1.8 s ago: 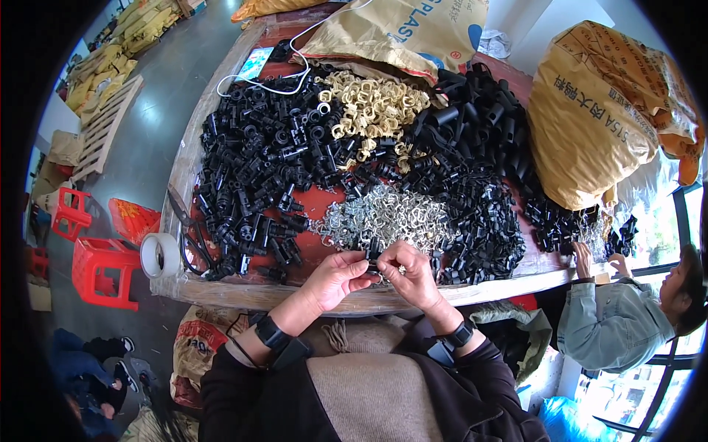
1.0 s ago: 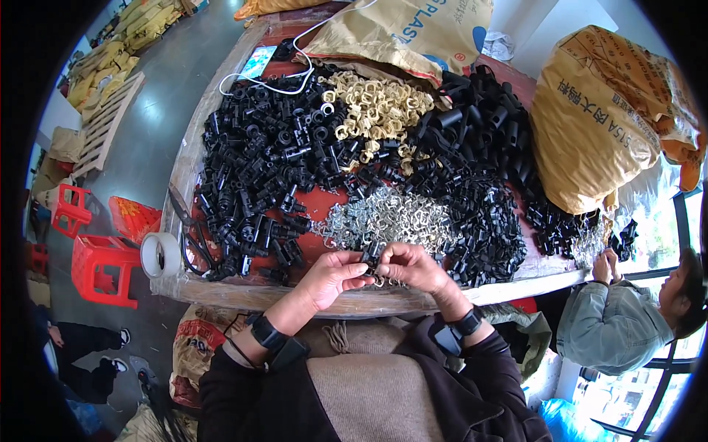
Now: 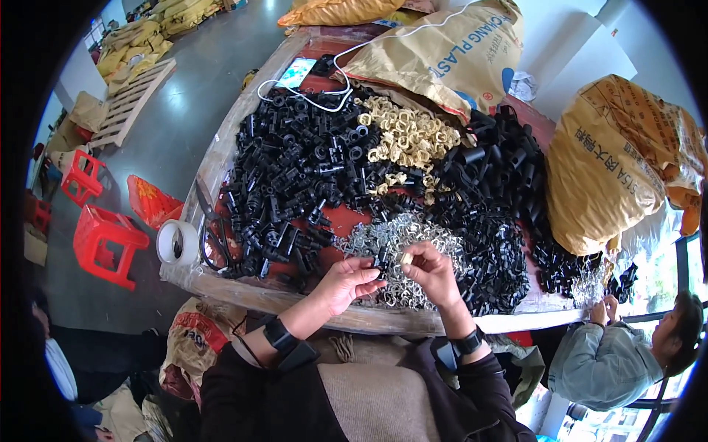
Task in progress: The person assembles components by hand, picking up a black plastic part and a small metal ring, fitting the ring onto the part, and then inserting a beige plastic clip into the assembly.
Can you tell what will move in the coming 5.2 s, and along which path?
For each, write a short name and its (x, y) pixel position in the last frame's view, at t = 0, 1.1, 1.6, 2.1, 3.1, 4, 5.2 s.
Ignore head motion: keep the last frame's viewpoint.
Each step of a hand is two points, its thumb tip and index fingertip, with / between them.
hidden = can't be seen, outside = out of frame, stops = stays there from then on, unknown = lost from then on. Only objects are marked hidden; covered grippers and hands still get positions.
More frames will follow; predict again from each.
black plastic core part: (382, 261) (386, 273) (387, 268) (395, 272) (396, 284) (383, 268) (403, 283)
beige plastic clip: (407, 259) (385, 282) (382, 282) (391, 283) hidden (376, 276) (393, 279)
left hand: (371, 270)/(376, 264) (379, 280)/(384, 280) (378, 281)/(382, 280) (387, 282)/(390, 280) (395, 288)/(402, 286) (374, 274)/(379, 270) (395, 285)/(397, 276)
right hand: (403, 265)/(405, 252) (399, 290)/(405, 273) (464, 264)/(467, 260) (456, 267)/(453, 272) (403, 287)/(405, 282) (478, 189)/(487, 186) (419, 303)/(413, 272)

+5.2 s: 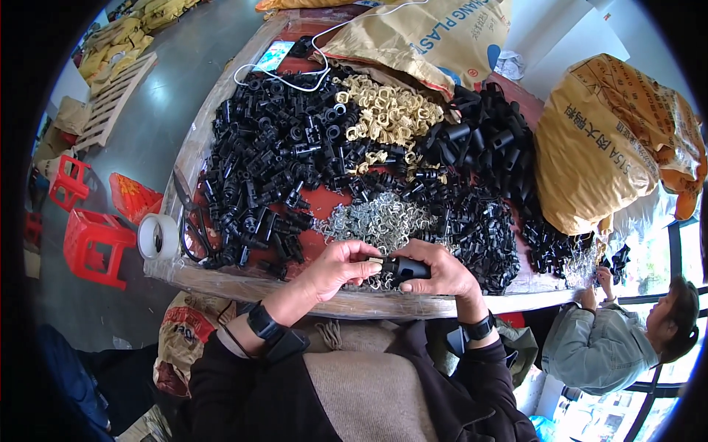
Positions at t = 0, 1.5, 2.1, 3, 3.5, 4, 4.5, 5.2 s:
black plastic sleeve: (410, 270) (390, 280) (385, 283) (386, 281) (376, 289) (377, 291) hidden hidden
left hand: (377, 268)/(380, 258) (374, 271)/(373, 263) (374, 274)/(373, 266) (377, 269)/(378, 251) (385, 235)/(410, 208) (389, 244)/(408, 209) (343, 199)/(338, 175) (342, 206)/(345, 195)
right hand: (403, 285)/(396, 253) (407, 259)/(392, 253) (410, 262)/(393, 256) (377, 302)/(376, 254) (369, 306)/(364, 272) (382, 300)/(369, 277) (515, 345)/(514, 343) (379, 270)/(377, 265)

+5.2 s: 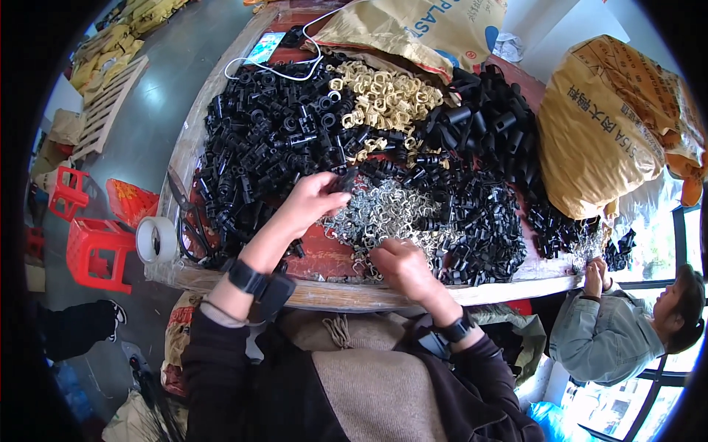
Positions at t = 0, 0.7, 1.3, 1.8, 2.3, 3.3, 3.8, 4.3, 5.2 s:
black plastic core part: (343, 183) (342, 248) (333, 243) (344, 238) (368, 244) (372, 270) (371, 253) (373, 242) (371, 243)
small metal ring: hidden hidden hidden hidden hidden hidden hidden (402, 233) (388, 252)
left hand: (342, 196)/(344, 185) (356, 255)/(357, 245) (353, 245)/(348, 243) (359, 236)/(356, 237) (361, 243)/(372, 234) (370, 265)/(381, 264) (359, 252)/(365, 254) (363, 245)/(369, 243) (359, 243)/(369, 244)
right hand: (382, 260)/(380, 255) (370, 250)/(372, 248) (360, 246)/(356, 247) (373, 253)/(373, 254) (379, 260)/(379, 255) (380, 271)/(383, 269) (408, 237)/(411, 233) (407, 235)/(404, 237) (394, 252)/(392, 253)

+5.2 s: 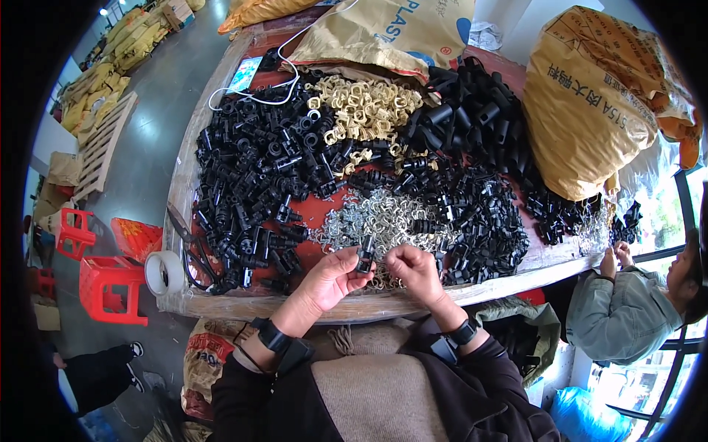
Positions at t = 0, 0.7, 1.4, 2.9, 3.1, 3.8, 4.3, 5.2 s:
black plastic core part: (365, 255) (368, 258) (371, 262) (369, 265) (361, 259) (356, 247) (370, 256) (376, 265)
beige plastic clip: hidden hidden hidden hidden hidden (370, 245) (386, 261) (388, 275)
left hand: (353, 257)/(363, 256) (357, 266)/(363, 257) (358, 267)/(367, 260) (360, 274)/(368, 270) (351, 269)/(357, 266) (345, 256)/(353, 248) (360, 266)/(365, 257) (364, 273)/(370, 267)
right hand: (389, 260)/(388, 261) (385, 260)/(384, 265) (382, 268)/(388, 268) (379, 266)/(384, 264) (376, 177)/(378, 174) (368, 245)/(374, 250) (387, 256)/(384, 257) (393, 268)/(390, 274)

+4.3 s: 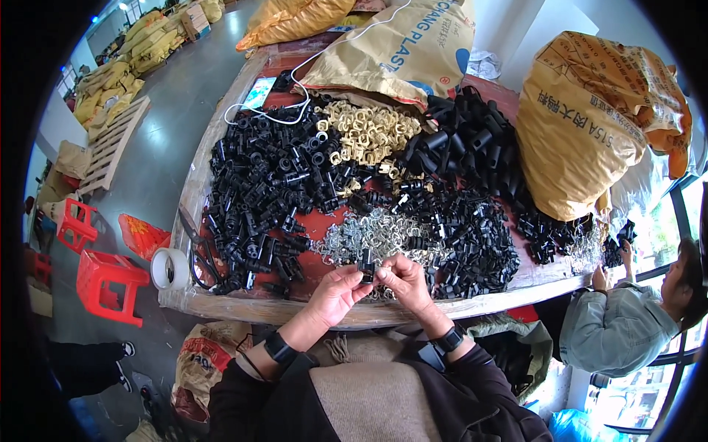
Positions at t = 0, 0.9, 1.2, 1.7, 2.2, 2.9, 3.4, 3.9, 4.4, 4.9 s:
black plastic core part: (367, 266) (372, 275) (374, 276) (378, 279) (371, 270) (381, 271) (380, 278) (371, 272) (365, 264) (363, 254)
beige plastic clip: (382, 272) (382, 283) (377, 286) (377, 280) (371, 275) (380, 279) (378, 277) (367, 278) (359, 269) (361, 262)
left hand: (357, 275)/(363, 267) (361, 282)/(366, 277) (362, 286)/(367, 281) (368, 280)/(372, 277) (363, 274)/(369, 273) (370, 280)/(375, 271) (372, 283)/(379, 279) (363, 275)/(371, 278) (354, 268)/(361, 263) (354, 259)/(360, 255)
right hand: (382, 267)/(379, 269) (387, 276)/(384, 283) (381, 279)/(386, 278) (384, 277)/(389, 275) (439, 262)/(439, 255) (393, 277)/(392, 267) (380, 288)/(384, 272) (422, 243)/(422, 233) (432, 166)/(438, 164) (427, 217)/(431, 206)

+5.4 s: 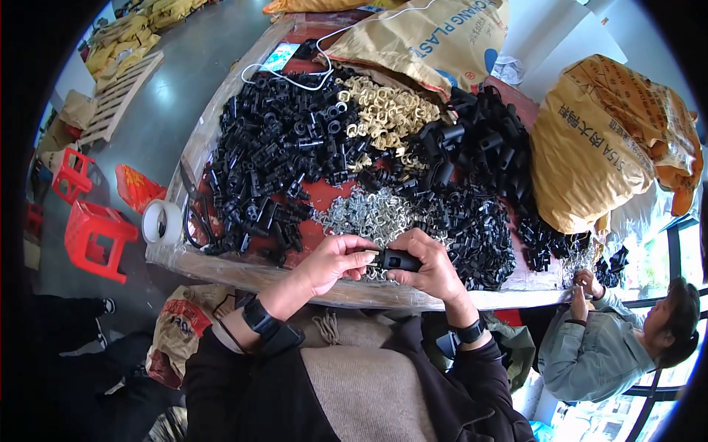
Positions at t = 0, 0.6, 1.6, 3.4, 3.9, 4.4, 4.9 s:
black plastic sleeve: (402, 261) (411, 266) (379, 267) hidden hidden hidden hidden
black plastic core part: hidden hidden hidden hidden hidden (353, 217) (305, 234)
left hand: (370, 254)/(377, 250) (367, 253)/(371, 247) (365, 260)/(369, 244) (366, 203)/(368, 183) (364, 189)/(363, 182) (354, 218)/(360, 211) (293, 233)/(305, 226)
right hand: (389, 275)/(393, 248) (406, 274)/(409, 249) (367, 283)/(371, 249) (493, 345)/(498, 343) (454, 287)/(458, 277) (385, 251)/(386, 241) (362, 255)/(360, 248)

